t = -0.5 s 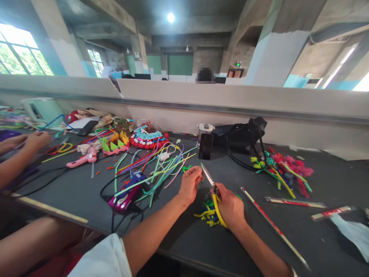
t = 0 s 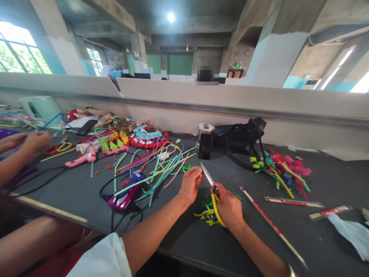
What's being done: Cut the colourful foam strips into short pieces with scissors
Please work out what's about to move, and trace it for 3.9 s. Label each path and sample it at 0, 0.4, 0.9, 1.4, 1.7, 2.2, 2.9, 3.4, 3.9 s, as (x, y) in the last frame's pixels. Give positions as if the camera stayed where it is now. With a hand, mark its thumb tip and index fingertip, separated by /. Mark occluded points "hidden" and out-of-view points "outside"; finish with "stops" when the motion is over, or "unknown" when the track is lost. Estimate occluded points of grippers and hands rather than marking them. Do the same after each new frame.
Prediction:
yellow and red handled scissors: (213, 191) (216, 191) (222, 188) (227, 186) (227, 185) (225, 185) (220, 188) (215, 190) (216, 191)
left hand: (202, 170)/(202, 172) (202, 169)/(201, 172) (201, 168)/(198, 172) (208, 184)/(210, 184) (211, 200)/(210, 201) (215, 198)/(214, 199) (207, 173)/(205, 172) (202, 169)/(201, 168) (204, 169)/(203, 170)
right hand: (216, 192)/(214, 187) (217, 191)/(216, 186) (219, 186)/(219, 184) (223, 184)/(223, 182) (224, 184)/(223, 182) (221, 185)/(220, 182) (217, 187)/(218, 183) (218, 192)/(215, 183) (218, 192)/(215, 185)

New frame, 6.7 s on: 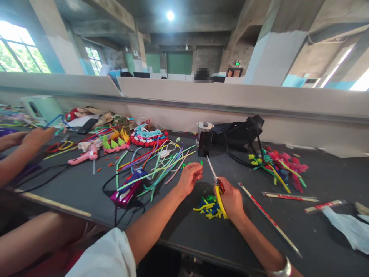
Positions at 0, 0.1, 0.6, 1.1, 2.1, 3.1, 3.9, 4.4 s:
yellow and red handled scissors: (217, 185) (217, 184) (224, 181) (225, 182) (213, 187) (212, 187) (212, 188) (217, 184)
left hand: (202, 167)/(202, 169) (205, 169)/(204, 171) (215, 187)/(212, 189) (212, 184)/(213, 186) (200, 166)/(200, 168) (201, 166)/(200, 167) (201, 166)/(200, 167) (204, 171)/(203, 171)
right hand: (217, 186)/(216, 182) (217, 184)/(216, 182) (219, 182)/(220, 175) (218, 181)/(220, 174) (211, 185)/(212, 181) (211, 186)/(211, 183) (212, 187)/(212, 185) (214, 184)/(215, 183)

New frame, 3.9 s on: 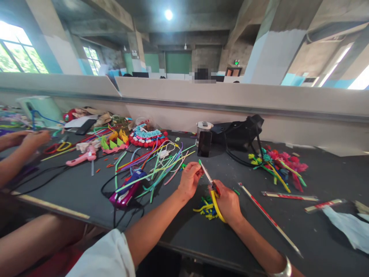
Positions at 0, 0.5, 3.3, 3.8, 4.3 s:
yellow and red handled scissors: (212, 189) (217, 185) (234, 179) (233, 179) (228, 181)
right hand: (212, 187)/(212, 185) (214, 184)/(215, 183) (226, 177)/(226, 172) (223, 178)/(225, 172) (220, 180)/(220, 174)

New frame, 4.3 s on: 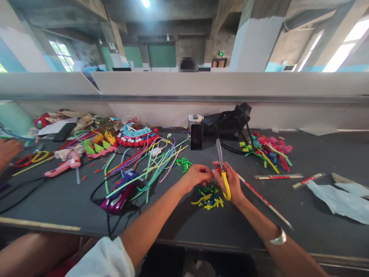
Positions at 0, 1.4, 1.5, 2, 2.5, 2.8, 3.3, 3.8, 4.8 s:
yellow and red handled scissors: (223, 171) (209, 178) (210, 178) (209, 178) (209, 178) (210, 177) (209, 177) (209, 178) (217, 172)
short green strip piece: hidden (194, 155) (195, 155) (194, 155) (193, 155) (193, 155) (193, 155) (194, 155) (201, 162)
left hand: (213, 176)/(211, 177) (195, 159)/(195, 160) (196, 159)/(195, 160) (194, 159)/(194, 161) (196, 160)/(195, 161) (194, 159)/(194, 160) (195, 160)/(195, 162) (195, 161)/(195, 162) (201, 167)/(201, 168)
right hand: (214, 171)/(214, 165) (213, 179)/(209, 173) (213, 179)/(209, 174) (213, 179)/(209, 173) (213, 179)/(209, 174) (213, 179)/(210, 173) (212, 179)/(209, 174) (212, 179)/(209, 175) (212, 172)/(213, 168)

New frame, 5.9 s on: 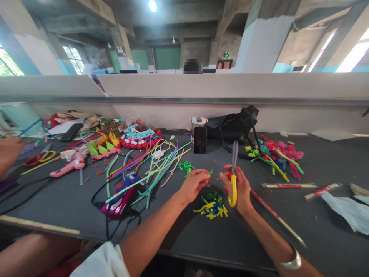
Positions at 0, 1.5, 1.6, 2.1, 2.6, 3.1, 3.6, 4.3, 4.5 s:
yellow and red handled scissors: (233, 174) (213, 185) stops
short green strip piece: (210, 172) (198, 160) (198, 160) (198, 160) (198, 160) (198, 160) (199, 161) hidden hidden
left hand: (211, 176)/(209, 178) (199, 165)/(200, 167) (199, 166)/(200, 167) (199, 166)/(200, 167) (199, 166)/(200, 167) (200, 166)/(200, 168) (200, 165)/(200, 168) (207, 170)/(206, 172) (206, 170)/(205, 171)
right hand: (222, 175)/(225, 169) (215, 187)/(212, 178) (215, 187)/(211, 179) (216, 188)/(210, 181) (215, 188)/(210, 181) (216, 189)/(210, 182) (216, 189)/(210, 182) (213, 187)/(212, 179) (213, 188)/(211, 178)

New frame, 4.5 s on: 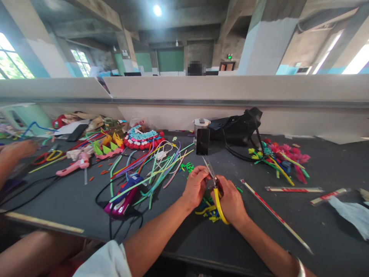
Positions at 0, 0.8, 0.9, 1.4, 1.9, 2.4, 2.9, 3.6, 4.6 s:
yellow and red handled scissors: (216, 187) (218, 187) (219, 185) (224, 182) (232, 178) (231, 178) (231, 179) (217, 169) (211, 179)
short green strip piece: hidden hidden hidden hidden hidden hidden hidden (209, 175) (198, 160)
left hand: (209, 171)/(208, 173) (212, 174)/(211, 175) (211, 174)/(211, 175) (208, 171)/(207, 173) (201, 174)/(204, 170) (218, 199)/(225, 198) (217, 192)/(220, 193) (212, 178)/(210, 173) (200, 164)/(200, 166)
right hand: (215, 190)/(214, 179) (218, 190)/(214, 185) (219, 188)/(216, 184) (221, 182)/(220, 178) (226, 178)/(225, 174) (225, 179)/(225, 174) (225, 180)/(224, 174) (215, 172)/(214, 165) (212, 182)/(210, 172)

